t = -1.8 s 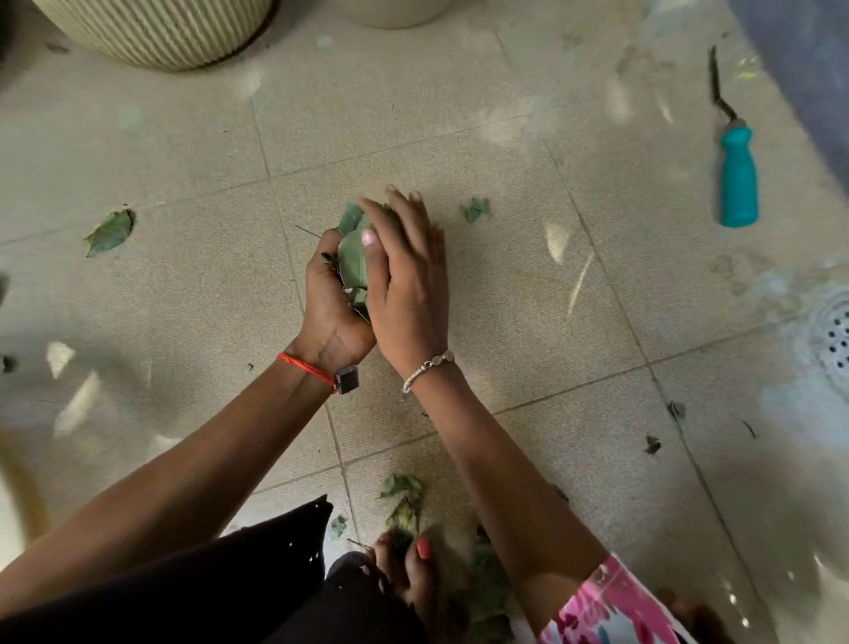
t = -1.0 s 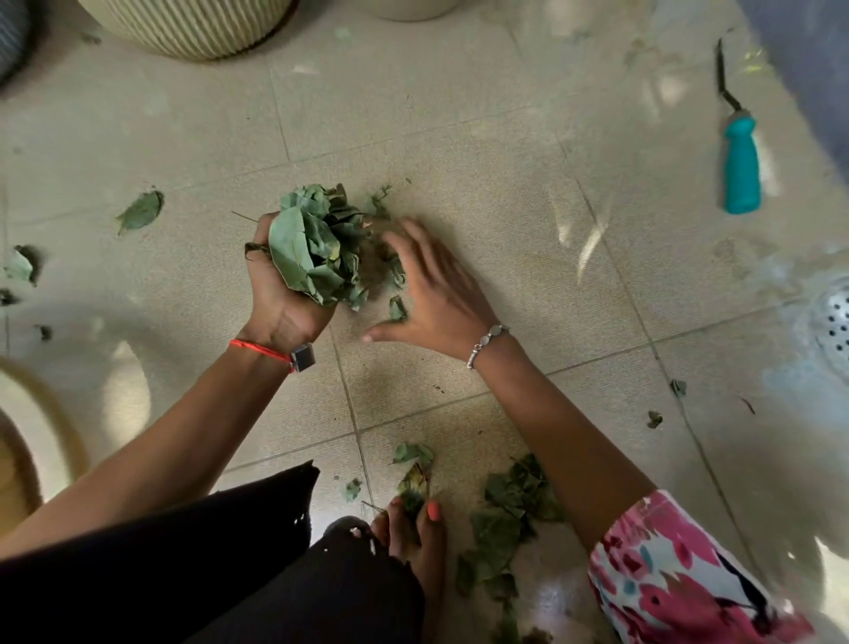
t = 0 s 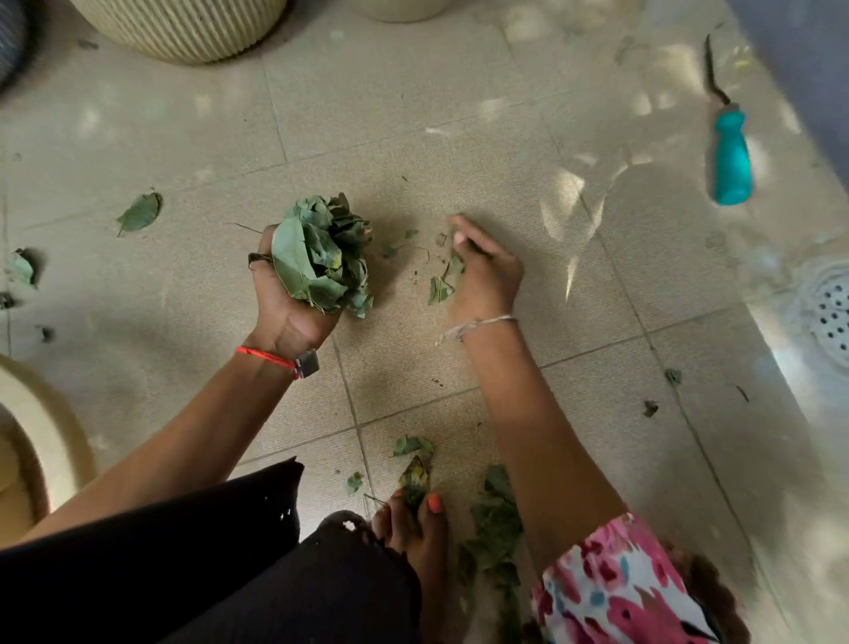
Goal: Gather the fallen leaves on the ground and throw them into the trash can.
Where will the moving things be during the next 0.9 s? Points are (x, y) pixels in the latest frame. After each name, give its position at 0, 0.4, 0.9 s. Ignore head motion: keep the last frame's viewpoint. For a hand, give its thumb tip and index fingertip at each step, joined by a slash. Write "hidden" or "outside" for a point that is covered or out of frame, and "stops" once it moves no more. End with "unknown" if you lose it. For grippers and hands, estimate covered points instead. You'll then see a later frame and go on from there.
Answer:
large bunch of green leaves: (321, 255) (347, 257) (345, 265)
small handful of leaf scraps: (454, 268) (525, 260) hidden
left hand: (290, 216)/(328, 205) (325, 218)/(363, 204) (329, 226)/(353, 221)
right hand: (453, 243)/(455, 223) (522, 238)/(524, 222) (428, 251)/(460, 246)

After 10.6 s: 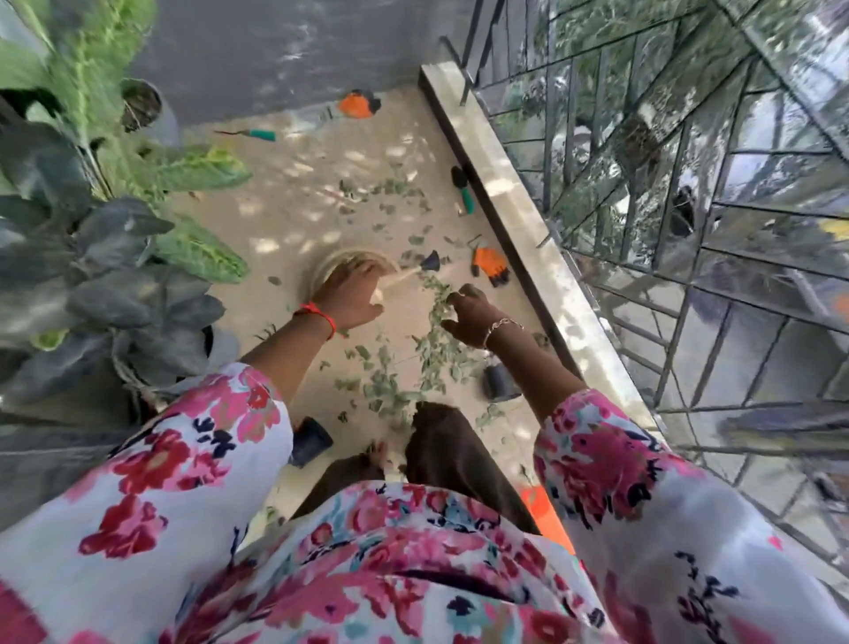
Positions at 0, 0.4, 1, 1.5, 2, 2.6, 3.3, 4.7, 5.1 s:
bunch of dry green leaves: (385, 193) (385, 193) (385, 193) (385, 193) (385, 193) (386, 190) (380, 203) (377, 205) (379, 214)
left hand: (383, 303)/(384, 266) (404, 239)/(402, 218) (409, 167)/(410, 159) (390, 234)/(390, 227) (388, 238)/(387, 208) (382, 194)/(368, 179) (373, 190)/(363, 178) (363, 183)/(360, 178) (369, 189)/(369, 188)
right hand: (443, 320)/(451, 299) (461, 249)/(464, 236) (461, 169)/(463, 156) (439, 235)/(439, 216) (405, 256)/(398, 234) (394, 194)/(400, 180) (373, 171)/(371, 167) (368, 183)/(360, 178) (372, 193)/(364, 190)

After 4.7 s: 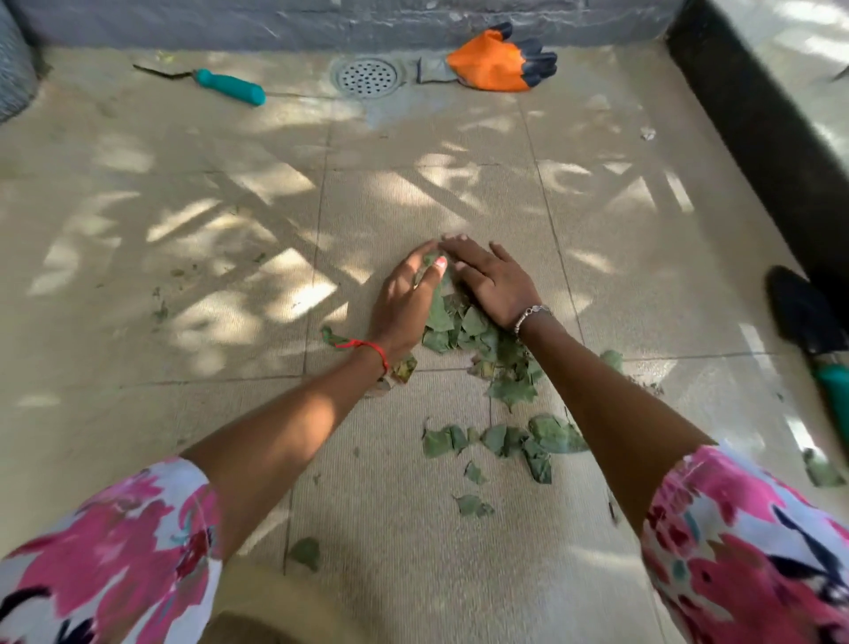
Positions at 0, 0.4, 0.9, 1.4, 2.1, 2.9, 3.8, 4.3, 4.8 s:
bunch of dry green leaves: (471, 335) (469, 377) (444, 389) (389, 392) (390, 392) (522, 437) (523, 417) (523, 411) (519, 404)
left hand: (440, 258)/(440, 239) (455, 289)/(459, 278) (327, 276)/(333, 268) (215, 280)/(163, 253) (369, 292)/(360, 260) (529, 355)/(520, 320) (474, 356)/(488, 338) (491, 358)/(495, 321) (536, 355)/(548, 346)
right hand: (459, 262)/(441, 239) (461, 304)/(440, 282) (415, 275)/(425, 242) (334, 290)/(357, 253) (368, 279)/(360, 252) (576, 369)/(580, 332) (394, 503)/(426, 424) (531, 390)/(571, 350) (539, 361)/(516, 358)

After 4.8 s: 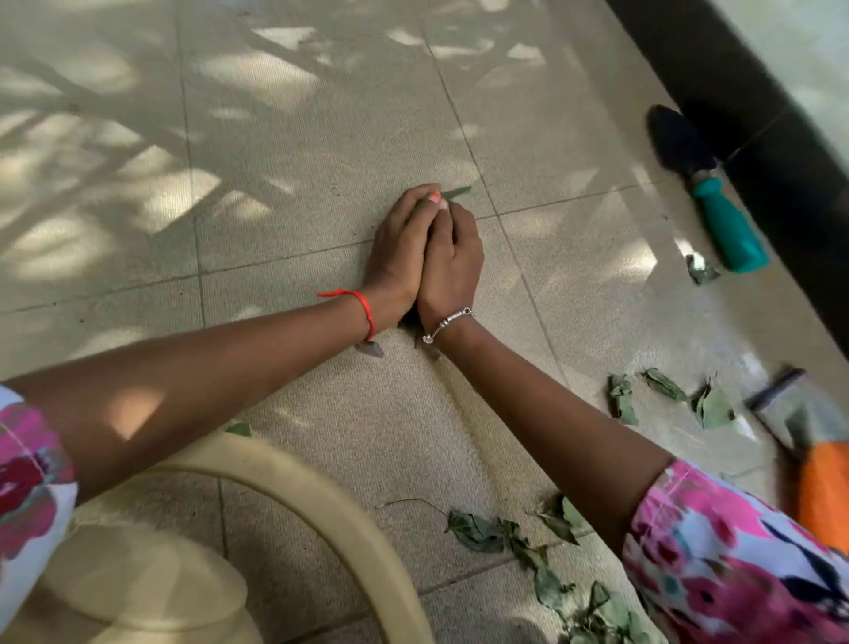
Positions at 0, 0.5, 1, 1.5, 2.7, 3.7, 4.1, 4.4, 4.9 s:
bunch of dry green leaves: (431, 252) (407, 226) (402, 224) (370, 243) (485, 284) (484, 310) (477, 309) (473, 308) (428, 286)
small handful of dry green leaves: hidden hidden hidden (429, 227) (582, 301) (597, 339) (587, 339) (557, 311) (504, 312)
left hand: (439, 197)/(452, 193) (410, 195)/(445, 201) (429, 192)/(465, 203) (356, 173)/(354, 192) (493, 219)/(487, 238) (501, 244)/(489, 265) (496, 245)/(484, 264) (483, 245)/(478, 264) (440, 219)/(427, 241)
right hand: (443, 205)/(422, 210) (411, 176)/(401, 195) (432, 169)/(445, 141) (461, 177)/(452, 174) (640, 262)/(679, 249) (657, 413)/(694, 384) (526, 503)/(603, 381) (509, 359)/(591, 273) (478, 335)/(505, 268)

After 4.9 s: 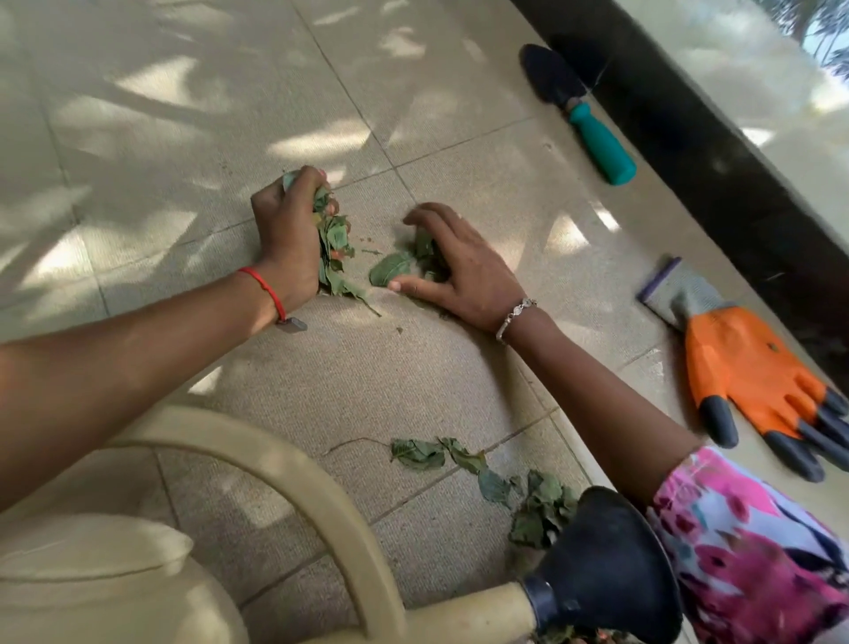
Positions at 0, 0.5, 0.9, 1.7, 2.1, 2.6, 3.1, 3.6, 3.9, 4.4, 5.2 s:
bunch of dry green leaves: (332, 243) (324, 247) (303, 245) (306, 252) (315, 256) (255, 139) hidden hidden hidden hidden hidden
small handful of dry green leaves: (417, 259) (384, 254) (458, 252) (543, 294) (496, 287) (490, 221) hidden hidden hidden hidden hidden
left hand: (328, 176)/(319, 199) (318, 184)/(315, 200) (294, 179)/(288, 198) (302, 185)/(296, 204) (313, 187)/(307, 204) (211, 82)/(202, 86) unknown
right hand: (388, 280)/(406, 216) (369, 256)/(392, 259) (446, 195)/(453, 228) (516, 259)/(520, 273) (465, 254)/(473, 275) (445, 156)/(467, 161) unknown

